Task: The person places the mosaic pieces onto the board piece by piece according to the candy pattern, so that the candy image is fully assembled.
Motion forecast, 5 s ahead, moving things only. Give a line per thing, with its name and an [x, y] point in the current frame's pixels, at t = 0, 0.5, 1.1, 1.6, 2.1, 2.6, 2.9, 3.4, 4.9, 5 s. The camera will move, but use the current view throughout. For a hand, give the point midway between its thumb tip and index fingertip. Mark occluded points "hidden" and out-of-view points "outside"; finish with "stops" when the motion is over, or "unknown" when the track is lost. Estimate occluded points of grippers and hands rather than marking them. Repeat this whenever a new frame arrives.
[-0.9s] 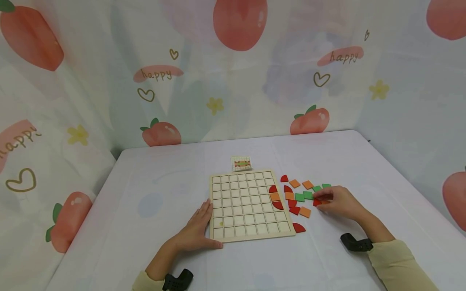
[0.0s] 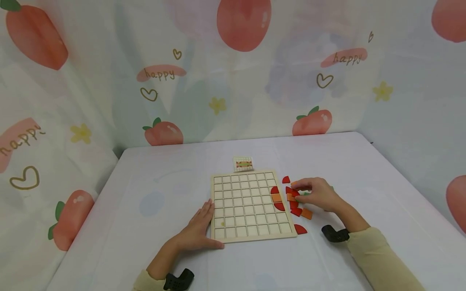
red quarter-circle tile: [295, 194] [282, 190] [268, 187] [263, 187] [263, 190] stops
right hand: [300, 193] [288, 189] [273, 187] [268, 186] [269, 189] [270, 189] [270, 190] [269, 190] [306, 187] [309, 187]

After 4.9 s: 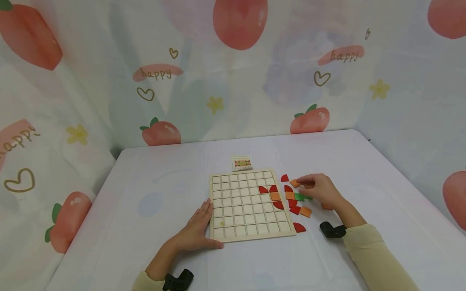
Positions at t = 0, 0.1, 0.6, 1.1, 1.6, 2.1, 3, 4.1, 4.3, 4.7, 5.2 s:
green square tile: [327, 187] [327, 187] [327, 187] [327, 187] [328, 187] [328, 188] [301, 186] [271, 189] [267, 188] [260, 190] [264, 194]
right hand: [305, 185] [307, 185] [318, 186] [329, 185] [332, 186] [334, 186] [307, 185] [278, 188] [273, 188] [267, 188] [269, 193]

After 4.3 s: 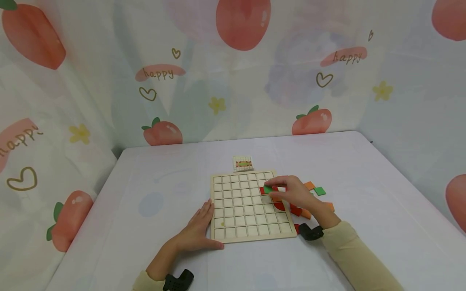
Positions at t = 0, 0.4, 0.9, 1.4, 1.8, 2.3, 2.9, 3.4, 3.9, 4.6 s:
green square tile: [268, 189] [261, 190] [265, 195] stops
right hand: [274, 189] [268, 189] [270, 194] [272, 196] [272, 198] [272, 199] [278, 188] [293, 193] [299, 201] [299, 207]

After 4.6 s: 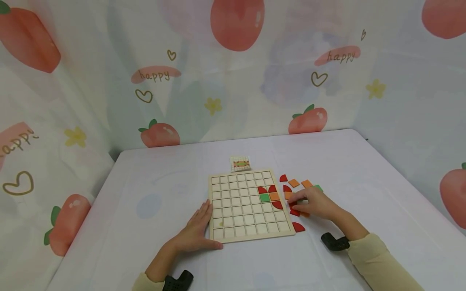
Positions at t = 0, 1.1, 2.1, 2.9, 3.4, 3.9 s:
red quarter-circle tile: [292, 204] [292, 206] [289, 206] [274, 207] [267, 207] [266, 207]
right hand: [297, 205] [299, 204] [295, 205] [279, 206] [273, 207] [272, 207]

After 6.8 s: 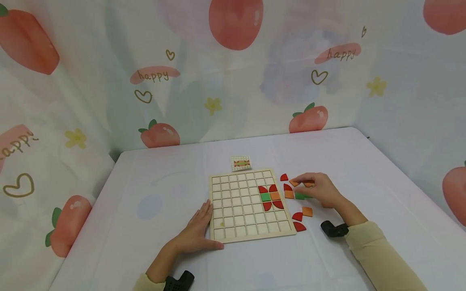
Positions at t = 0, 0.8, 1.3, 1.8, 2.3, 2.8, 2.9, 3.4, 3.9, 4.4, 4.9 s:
orange square tile: [308, 184] [308, 184] [307, 182] [307, 183] [291, 181] [277, 181] [274, 181] [259, 183] [252, 184] [254, 188] [254, 188]
right hand: [301, 185] [313, 178] [313, 181] [313, 181] [297, 179] [283, 180] [280, 180] [266, 183] [260, 184] stops

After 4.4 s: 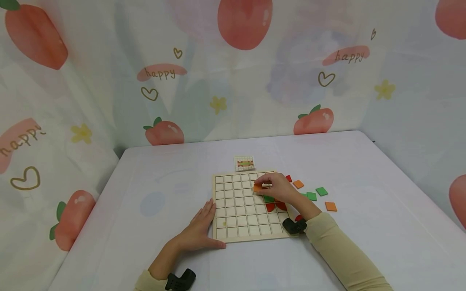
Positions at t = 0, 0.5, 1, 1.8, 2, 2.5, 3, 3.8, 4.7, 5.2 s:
right hand: [263, 188] [263, 188] [263, 190] [262, 191] [262, 191] [262, 191] [262, 191] [278, 184] [302, 187] [313, 185]

